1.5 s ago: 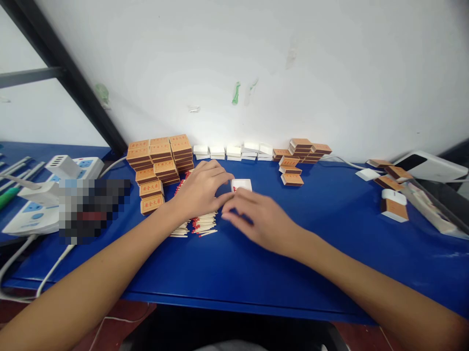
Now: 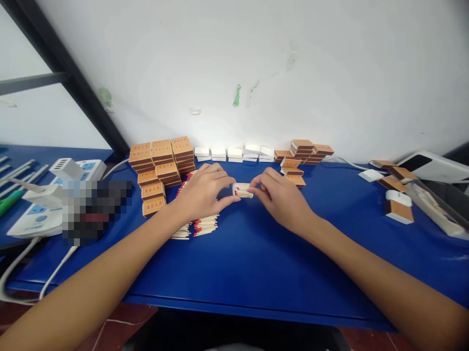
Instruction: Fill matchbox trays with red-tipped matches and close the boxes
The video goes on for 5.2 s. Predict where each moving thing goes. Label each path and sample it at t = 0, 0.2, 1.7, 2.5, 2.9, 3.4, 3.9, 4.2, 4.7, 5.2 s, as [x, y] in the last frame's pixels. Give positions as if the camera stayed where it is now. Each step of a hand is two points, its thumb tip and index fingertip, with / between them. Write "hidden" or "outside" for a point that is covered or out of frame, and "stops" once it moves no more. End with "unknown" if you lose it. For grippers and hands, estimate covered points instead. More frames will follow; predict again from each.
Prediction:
red-tipped match: hidden hidden [211, 237] [222, 231] [220, 230] [244, 189] hidden hidden hidden hidden
right hand: [252, 188]/[252, 189] [245, 195]/[244, 195] [220, 233]/[224, 232] [232, 229]/[235, 229] [227, 230]/[229, 227] [251, 189]/[253, 190] [252, 187]/[250, 188] [252, 190]/[251, 193] [218, 234]/[217, 232] [214, 233]/[216, 234]

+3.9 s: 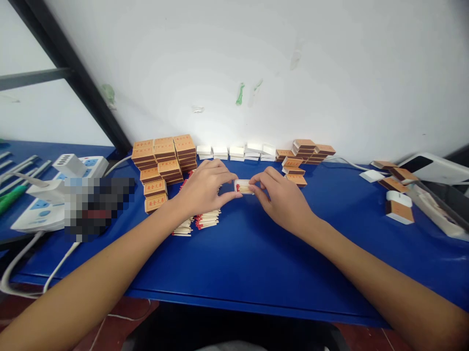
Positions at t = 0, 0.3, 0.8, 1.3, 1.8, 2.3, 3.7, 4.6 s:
right hand: [254, 186]/[252, 186] [254, 188]/[253, 191] [220, 230]/[218, 229] [216, 230]/[217, 231] [221, 232]/[223, 233] [219, 231]/[223, 231] [218, 229]/[217, 228] [244, 200]/[245, 201]

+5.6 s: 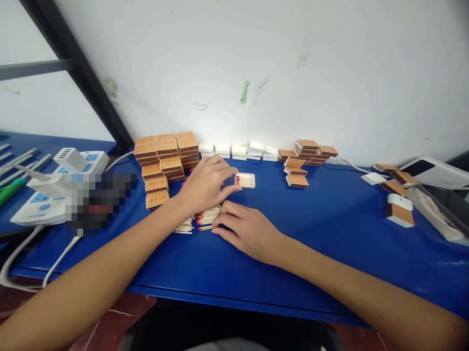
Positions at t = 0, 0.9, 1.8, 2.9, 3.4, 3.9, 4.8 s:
red-tipped match: [207, 228] [249, 182] hidden hidden hidden hidden hidden
red-tipped match: hidden hidden hidden [214, 227] [248, 183] [250, 185] [251, 188]
right hand: [216, 231]/[216, 229] [257, 182]/[256, 182] [217, 228]/[218, 228] [225, 224]/[227, 226] [261, 184]/[261, 185] [259, 186]/[261, 186] [260, 187]/[262, 190]

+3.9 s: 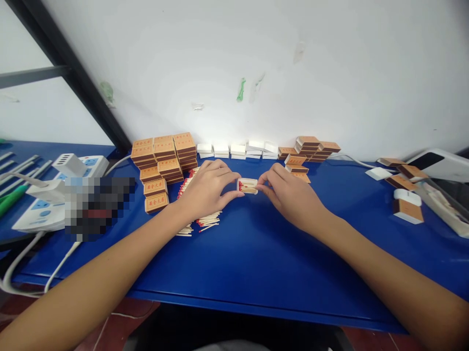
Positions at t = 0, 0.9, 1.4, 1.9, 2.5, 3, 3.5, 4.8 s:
red-tipped match: [207, 228] [207, 228] [207, 228] [207, 228] [212, 228] [248, 182] hidden hidden
right hand: [259, 186]/[260, 186] [259, 187]/[261, 189] [262, 182]/[266, 185] [253, 191]/[253, 192] [219, 228]/[223, 227] [257, 181]/[259, 183] [249, 190]/[247, 189] [258, 180]/[259, 181]

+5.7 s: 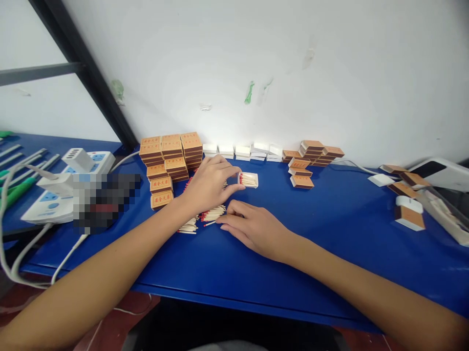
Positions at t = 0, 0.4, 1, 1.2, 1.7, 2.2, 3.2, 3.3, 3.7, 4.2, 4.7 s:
red-tipped match: [211, 223] [213, 222] [217, 226] [216, 227] [215, 227] [248, 189] hidden hidden hidden hidden hidden
right hand: [224, 227]/[220, 225] [225, 225]/[221, 222] [225, 224]/[224, 223] [226, 223]/[221, 224] [225, 222]/[224, 224] [255, 190]/[256, 191] [227, 223]/[219, 221] [226, 223]/[219, 221] [225, 225]/[218, 221] [224, 225]/[219, 223] [222, 228]/[218, 227]

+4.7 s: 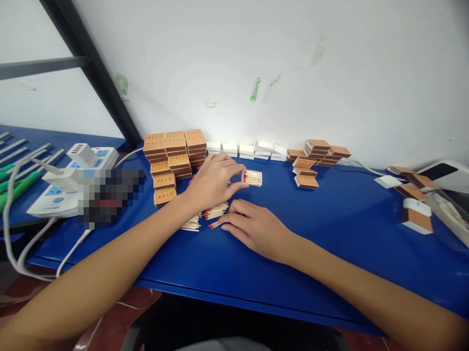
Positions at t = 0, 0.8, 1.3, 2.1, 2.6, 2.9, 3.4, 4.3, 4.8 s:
red-tipped match: [217, 225] [217, 225] [217, 225] [217, 224] [220, 227] [224, 226] [224, 227] [256, 175] hidden
red-tipped match: [215, 223] [235, 208] [254, 181] hidden hidden hidden hidden hidden hidden
right hand: [225, 226]/[220, 225] [241, 206]/[242, 207] [261, 183]/[259, 184] [228, 223]/[220, 219] [226, 224]/[230, 226] [236, 216]/[232, 210] [230, 223]/[234, 225] [265, 177]/[261, 178] [230, 219]/[222, 219]

